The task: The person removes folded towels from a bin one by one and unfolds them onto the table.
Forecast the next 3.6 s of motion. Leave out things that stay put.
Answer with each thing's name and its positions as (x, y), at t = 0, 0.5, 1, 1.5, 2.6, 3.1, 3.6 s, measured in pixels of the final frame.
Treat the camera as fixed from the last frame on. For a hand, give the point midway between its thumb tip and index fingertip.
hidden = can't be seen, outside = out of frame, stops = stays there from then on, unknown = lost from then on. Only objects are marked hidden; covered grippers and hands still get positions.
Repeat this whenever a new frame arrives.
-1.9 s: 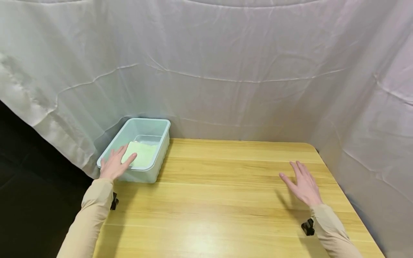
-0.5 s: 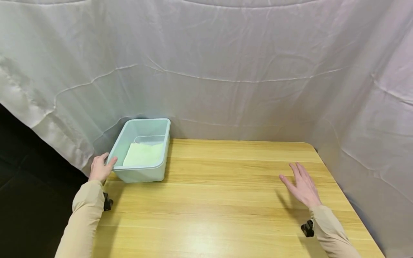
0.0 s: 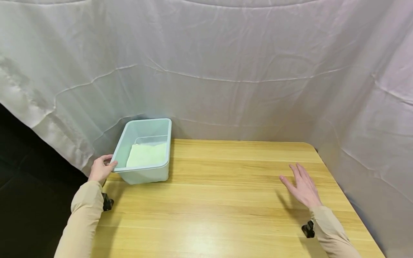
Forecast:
light blue plastic bin: (145, 150) (147, 151) (153, 155) (164, 158) (189, 165) (197, 169) (205, 172)
light green towel: (147, 156) (150, 157) (157, 160) (167, 164) (190, 172) (198, 177) (205, 180)
left hand: (116, 159) (121, 160) (127, 163) (138, 166) (162, 174) (169, 178) (177, 181)
right hand: (287, 170) (286, 171) (283, 171) (276, 168) (252, 163) (238, 158) (226, 155)

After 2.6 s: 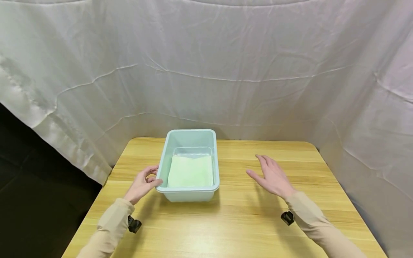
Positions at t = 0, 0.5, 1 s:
light blue plastic bin: (190, 165) (198, 169) (206, 172)
light green towel: (191, 172) (199, 176) (206, 180)
left hand: (163, 173) (170, 178) (178, 181)
right hand: (253, 163) (240, 158) (228, 155)

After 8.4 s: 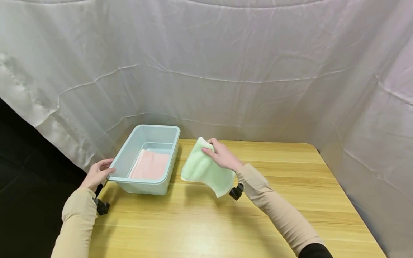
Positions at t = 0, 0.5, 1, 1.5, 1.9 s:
light green towel: (206, 169) (205, 172) (206, 177) (213, 184) (216, 188)
left hand: (116, 165) (146, 155) (190, 164) (200, 171) (202, 168)
right hand: (206, 148) (203, 153) (206, 157) (220, 164) (229, 169)

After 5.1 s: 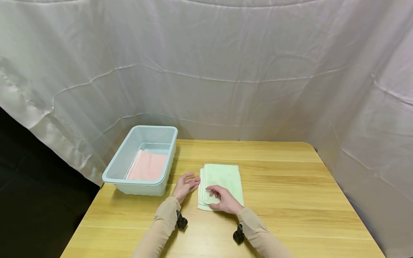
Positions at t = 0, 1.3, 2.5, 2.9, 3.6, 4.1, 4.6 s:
light green towel: (221, 187) (221, 187) (239, 185) (239, 185) (239, 185) (236, 185) (233, 185)
left hand: (196, 177) (197, 177) (199, 173) (205, 174) (210, 179) (214, 184) (212, 184)
right hand: (208, 198) (212, 193) (285, 189) (270, 179) (250, 182) (247, 185) (241, 190)

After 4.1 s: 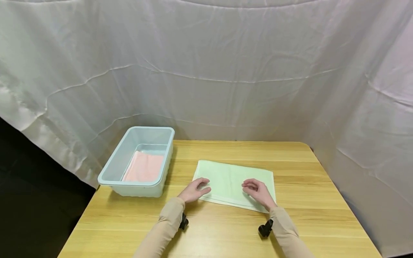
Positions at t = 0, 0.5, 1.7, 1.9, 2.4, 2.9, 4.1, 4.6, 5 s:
light green towel: (234, 185) (230, 186) (229, 187) (229, 187) (227, 185) stops
left hand: (211, 185) (209, 184) (203, 176) (205, 175) (201, 172) (198, 177) stops
right hand: (244, 186) (238, 191) (227, 196) (223, 196) (215, 193) (211, 194) (213, 198) stops

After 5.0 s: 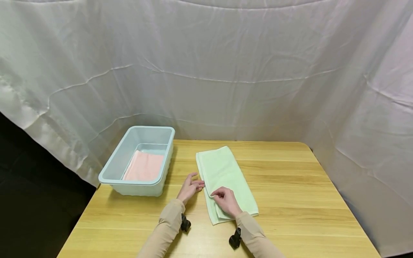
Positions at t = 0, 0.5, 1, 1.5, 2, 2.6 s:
right hand: (214, 196) (214, 196) (214, 196) (215, 195) (224, 187) (251, 179)

